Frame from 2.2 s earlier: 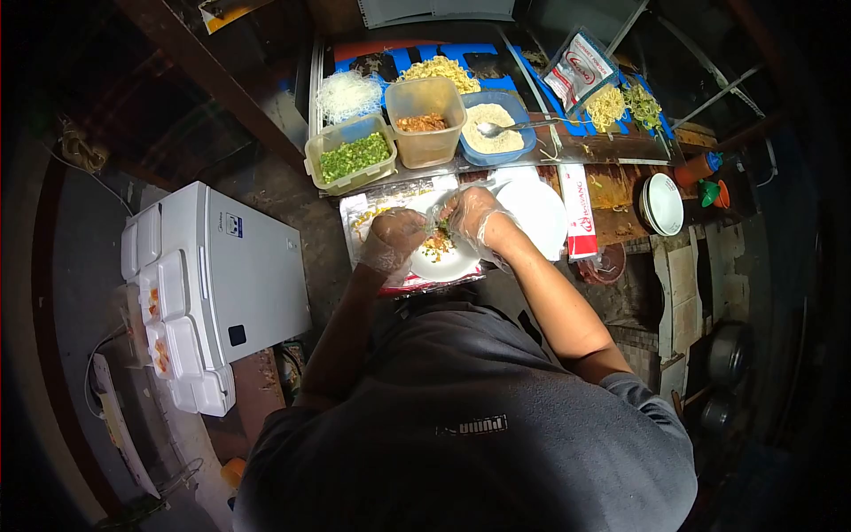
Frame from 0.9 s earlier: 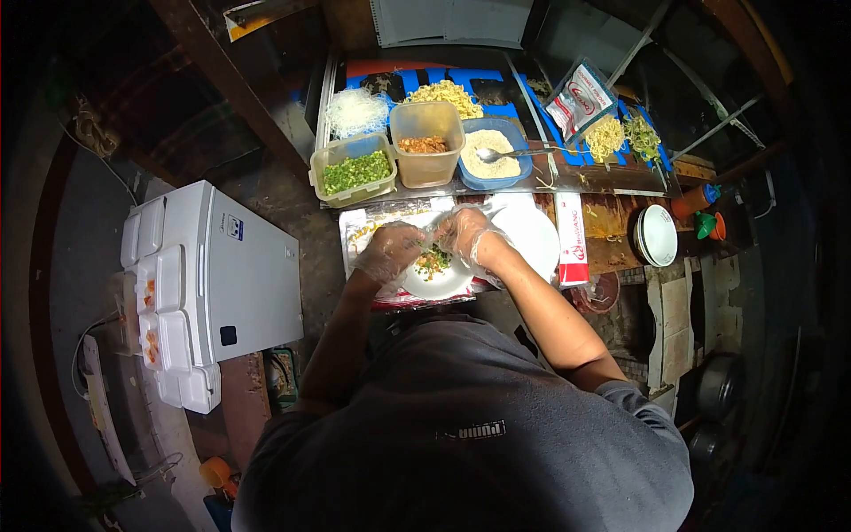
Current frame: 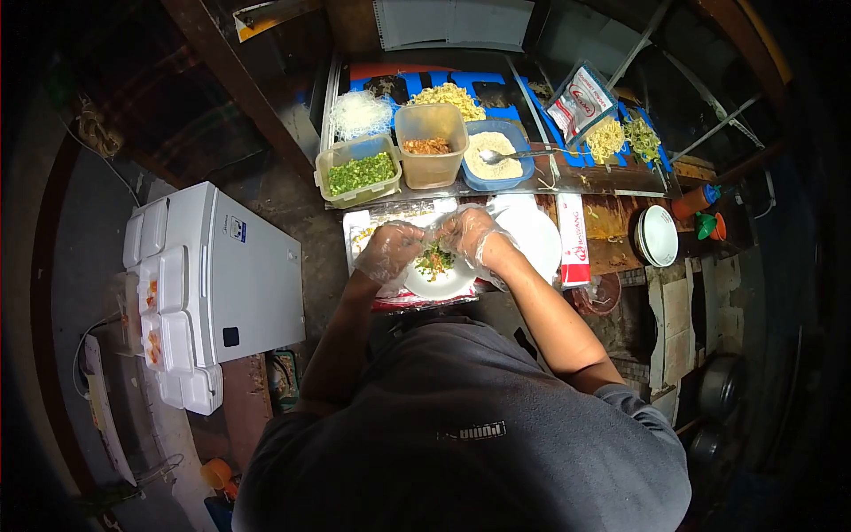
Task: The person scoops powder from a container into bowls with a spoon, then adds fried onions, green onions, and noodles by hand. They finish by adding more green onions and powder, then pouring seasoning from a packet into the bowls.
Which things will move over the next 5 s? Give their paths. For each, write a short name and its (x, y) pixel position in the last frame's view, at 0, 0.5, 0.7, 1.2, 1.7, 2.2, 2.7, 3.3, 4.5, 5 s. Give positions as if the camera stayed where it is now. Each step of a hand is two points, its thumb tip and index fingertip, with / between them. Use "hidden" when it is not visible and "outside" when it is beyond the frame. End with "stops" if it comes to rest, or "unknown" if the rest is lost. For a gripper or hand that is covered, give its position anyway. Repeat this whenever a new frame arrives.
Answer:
left hand: (419, 247)/(422, 238) (404, 242)/(408, 231) (358, 214)/(365, 203) (324, 174)/(324, 159) (323, 172)/(323, 157) (322, 167)/(324, 155) (321, 165)/(322, 154) (321, 163)/(325, 153) (394, 255)/(401, 253) (396, 252)/(396, 235)
right hand: (446, 240)/(440, 235) (437, 228)/(432, 221) (411, 193)/(407, 189) (356, 149)/(355, 146) (341, 146)/(347, 145) (343, 144)/(345, 138) (348, 136)/(349, 133) (347, 131)/(350, 127) (437, 249)/(434, 238) (479, 251)/(479, 237)

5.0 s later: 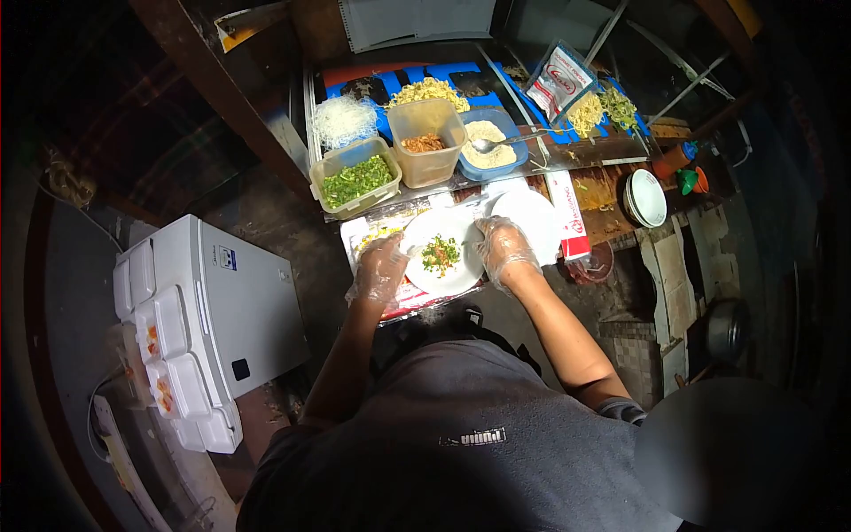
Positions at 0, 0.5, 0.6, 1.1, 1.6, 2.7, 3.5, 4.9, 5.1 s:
white bowl with garnish: (443, 253) (431, 252) (423, 252) (419, 253) stops
plain white bowl: (527, 223) (527, 223) (527, 223) (527, 223) (521, 229) (501, 227) stops
left hand: (402, 255)/(399, 237) (394, 256)/(384, 242) (385, 258)/(375, 242) (389, 257)/(374, 238) (489, 246)/(484, 221) (476, 227)/(467, 217) (588, 210)/(587, 192) (632, 187)/(627, 177) (626, 187)/(619, 177)
right hand: (485, 240)/(482, 226) (470, 239)/(458, 215) (462, 242)/(451, 215) (456, 244)/(450, 215) (549, 217)/(550, 199) (537, 222)/(529, 199) (613, 213)/(615, 200) (664, 197)/(665, 191) (661, 196)/(659, 187)

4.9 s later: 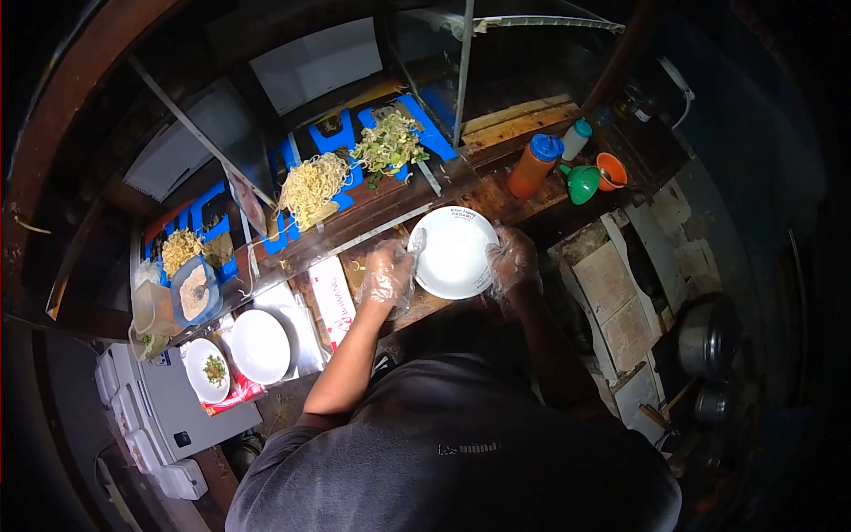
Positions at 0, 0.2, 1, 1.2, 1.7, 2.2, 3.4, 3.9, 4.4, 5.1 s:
white bowl with printed rim: (455, 251) (419, 266) (327, 308) stops
plain white bowl: hidden (477, 241) (477, 241) (477, 241) (477, 241) (460, 250) (474, 240) (417, 267) (408, 263) (400, 275)
left hand: (410, 256)/(406, 242) (371, 274)/(366, 259) (295, 326)/(290, 324) (294, 325)/(289, 322) (331, 308)/(322, 291) (425, 257)/(415, 239) (438, 238)/(433, 233) (369, 283)/(365, 274) (361, 278)/(358, 270) (356, 284)/(351, 278)
right hand: (490, 245)/(492, 234) (459, 255)/(456, 242) (351, 290)/(347, 278) (353, 289)/(351, 272) (381, 275)/(379, 255) (497, 248)/(502, 232) (514, 235)/(514, 222) (460, 262)/(453, 241) (441, 253)/(435, 233) (432, 262)/(425, 249)

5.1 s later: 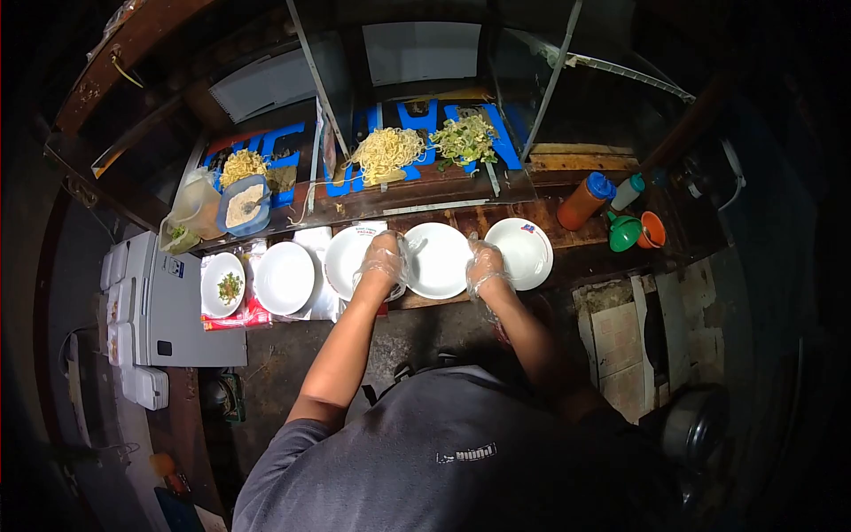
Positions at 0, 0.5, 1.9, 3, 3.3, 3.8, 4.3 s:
left hand: (398, 250)/(395, 244) (418, 254)/(417, 245) (376, 283)/(364, 266) (248, 283)/(241, 268) (245, 283)/(237, 267) (246, 281)/(241, 265) (226, 265)/(218, 252)
right hand: (472, 254)/(468, 241) (490, 252)/(489, 228) (421, 261)/(421, 235) (261, 273)/(264, 251) (261, 274)/(263, 254) (259, 265)/(262, 243) (270, 236)/(273, 221)

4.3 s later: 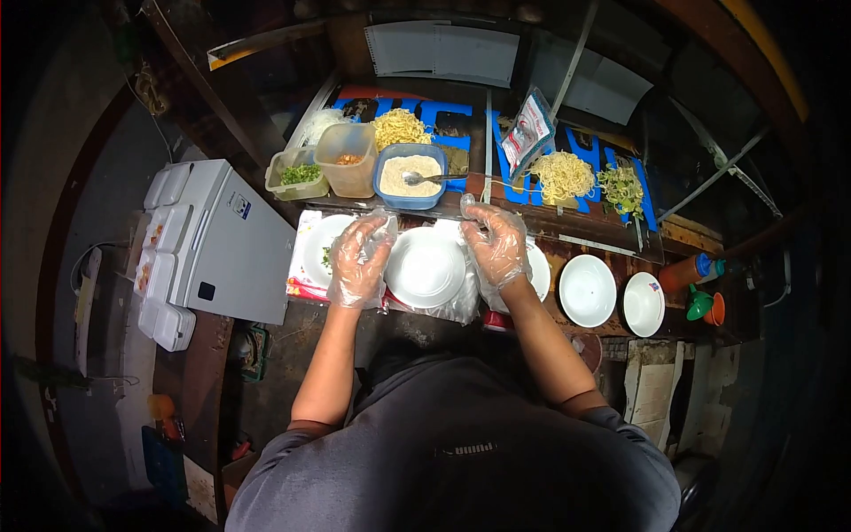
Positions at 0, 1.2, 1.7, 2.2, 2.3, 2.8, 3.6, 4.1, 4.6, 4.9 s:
Sasa seasoning packet: (527, 134) (527, 134) (525, 132) (543, 139) (550, 145) (517, 197) (525, 217) (466, 243) (386, 256) (362, 250)
left hand: (389, 241)/(382, 222) (511, 120)/(504, 108) (514, 112)/(516, 102) (513, 108)/(511, 112) (516, 115)/(517, 116) (478, 202)/(476, 198) (489, 232)/(486, 222) (441, 268)/(443, 255) (366, 275)/(370, 273) (342, 264)/(352, 261)
right hand: (465, 228)/(469, 211) (532, 167)/(545, 164) (522, 157)/(536, 156) (565, 165)/(569, 163) (578, 167)/(581, 167) (538, 240)/(572, 215) (552, 270)/(558, 266) (509, 279)/(511, 273) (415, 289)/(421, 269) (385, 273)/(394, 256)

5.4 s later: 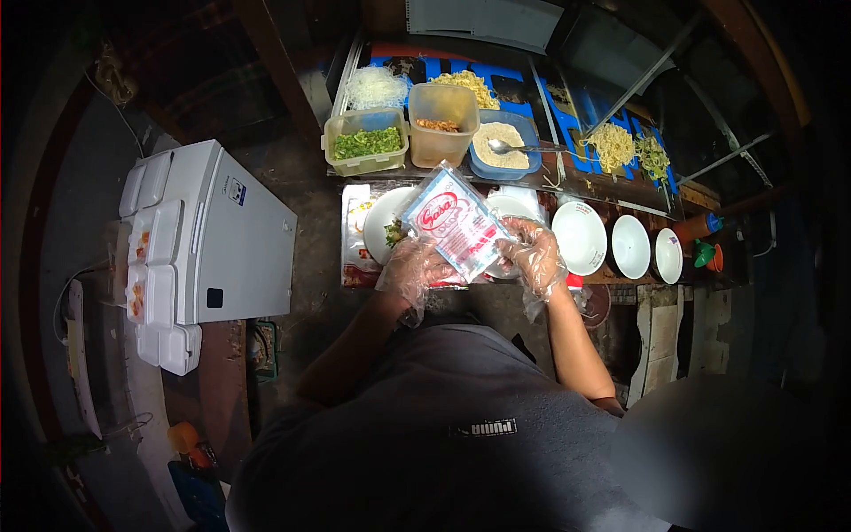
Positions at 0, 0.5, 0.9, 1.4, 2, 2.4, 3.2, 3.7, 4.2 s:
Sasa seasoning packet: (457, 222) (469, 233) stops
left hand: (430, 242)/(438, 235) (442, 250)/(451, 250) (437, 246)/(446, 247) (436, 246)/(446, 245) (441, 249)/(452, 248) (440, 250)/(453, 253) (438, 250)/(452, 253) (445, 250)/(457, 251) (450, 252)/(460, 252)
right hand: (497, 245)/(499, 225) (510, 251)/(511, 232) (514, 256)/(515, 236) (509, 259)/(510, 237) (510, 257)/(510, 236) (516, 253)/(518, 230) (513, 243)/(512, 221) (511, 240)/(512, 220) (509, 237)/(510, 214)

